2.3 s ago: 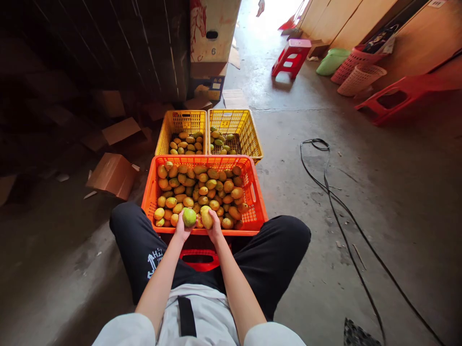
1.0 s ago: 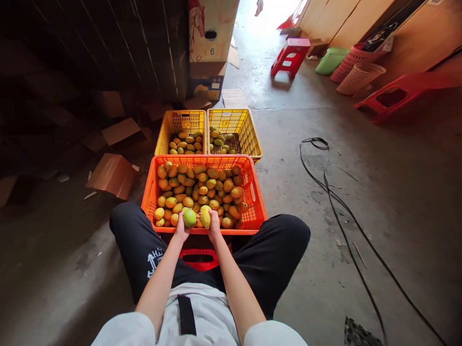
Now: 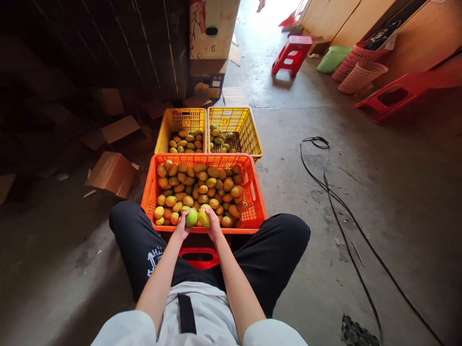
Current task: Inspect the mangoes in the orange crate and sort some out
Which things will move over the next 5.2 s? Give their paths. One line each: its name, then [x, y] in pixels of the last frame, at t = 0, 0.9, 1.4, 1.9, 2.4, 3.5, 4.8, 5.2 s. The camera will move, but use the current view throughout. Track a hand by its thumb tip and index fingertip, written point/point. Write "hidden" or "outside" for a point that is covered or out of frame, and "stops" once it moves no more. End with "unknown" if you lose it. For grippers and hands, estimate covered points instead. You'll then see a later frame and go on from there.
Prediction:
left hand: [190, 208]/[193, 208] [183, 208]/[193, 208] [190, 209]/[190, 209] [186, 207]/[189, 203] [185, 208]/[189, 205] [194, 179]/[199, 178] [199, 223]/[196, 214] [189, 219]/[183, 211]
right hand: [205, 209]/[203, 209] [212, 205]/[207, 207] [209, 207]/[208, 206] [213, 207]/[208, 205] [209, 198]/[207, 198] [233, 212]/[231, 210] [226, 211]/[227, 212] [228, 211]/[226, 213]

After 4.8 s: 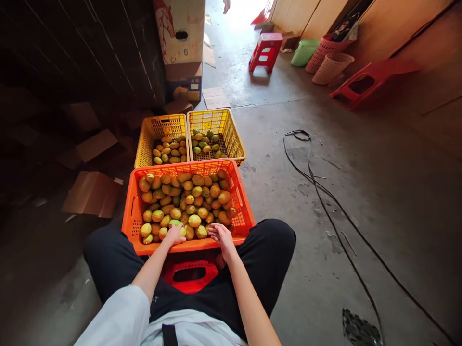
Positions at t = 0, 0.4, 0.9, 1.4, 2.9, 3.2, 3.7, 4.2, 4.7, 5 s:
plump yellow-green mango: [180, 231] [172, 234] [170, 232] [171, 231] [167, 239] [167, 237] [168, 239] stops
left hand: [188, 238]/[184, 227] [176, 236]/[170, 227] [175, 231]/[167, 228] [177, 232]/[169, 229] [169, 230]/[173, 231] [163, 228]/[167, 228] [169, 230]/[170, 230] unknown
right hand: [212, 224]/[213, 225] [213, 225]/[212, 226] [200, 212]/[199, 208] [190, 216]/[188, 210] [207, 223]/[200, 228] [205, 220]/[200, 225] [190, 228]/[193, 227] [197, 223]/[196, 225] [189, 229]/[196, 228] [193, 227]/[195, 229]

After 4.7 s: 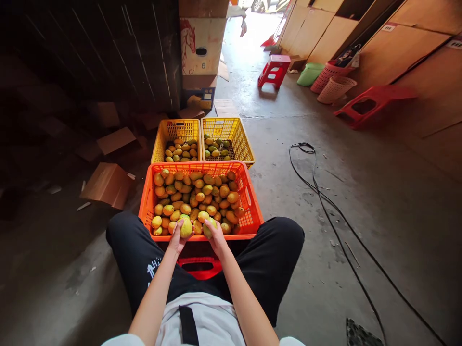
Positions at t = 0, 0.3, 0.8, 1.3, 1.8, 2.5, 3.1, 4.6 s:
right hand: [204, 219]/[208, 220] [207, 218]/[208, 221] [211, 217]/[209, 219] [207, 218]/[208, 221] [213, 217]/[209, 221] [211, 215]/[209, 220] [211, 214]/[206, 218] [201, 221]/[206, 220]

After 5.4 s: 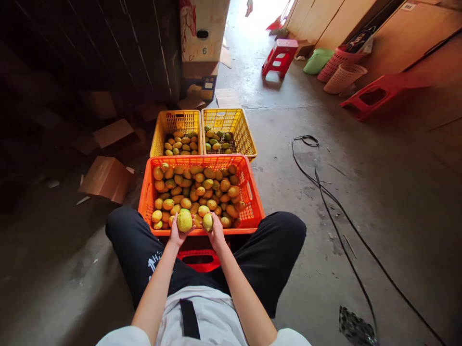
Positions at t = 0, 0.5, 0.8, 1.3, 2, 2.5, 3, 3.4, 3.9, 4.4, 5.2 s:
left hand: [177, 212]/[187, 212] [181, 213]/[188, 213] [178, 214]/[188, 212] [183, 212]/[188, 213] [186, 214]/[188, 212] [192, 217]/[189, 215] [182, 213]/[192, 214] [183, 214]/[191, 211] [188, 214]/[188, 215] stops

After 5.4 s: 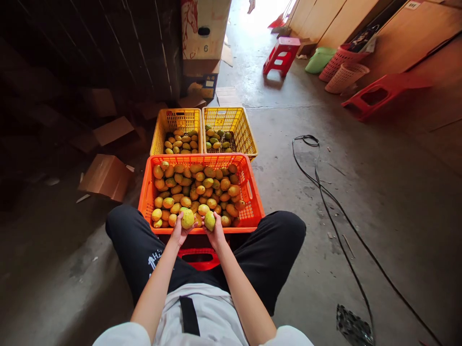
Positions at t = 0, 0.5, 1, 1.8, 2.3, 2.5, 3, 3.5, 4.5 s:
right hand: [213, 209]/[207, 214] [212, 210]/[208, 211] [207, 212]/[209, 215] [212, 213]/[207, 214] [204, 213]/[208, 215] [207, 213]/[209, 216] [208, 212]/[208, 213] [203, 214]/[206, 214] [207, 211]/[207, 214]

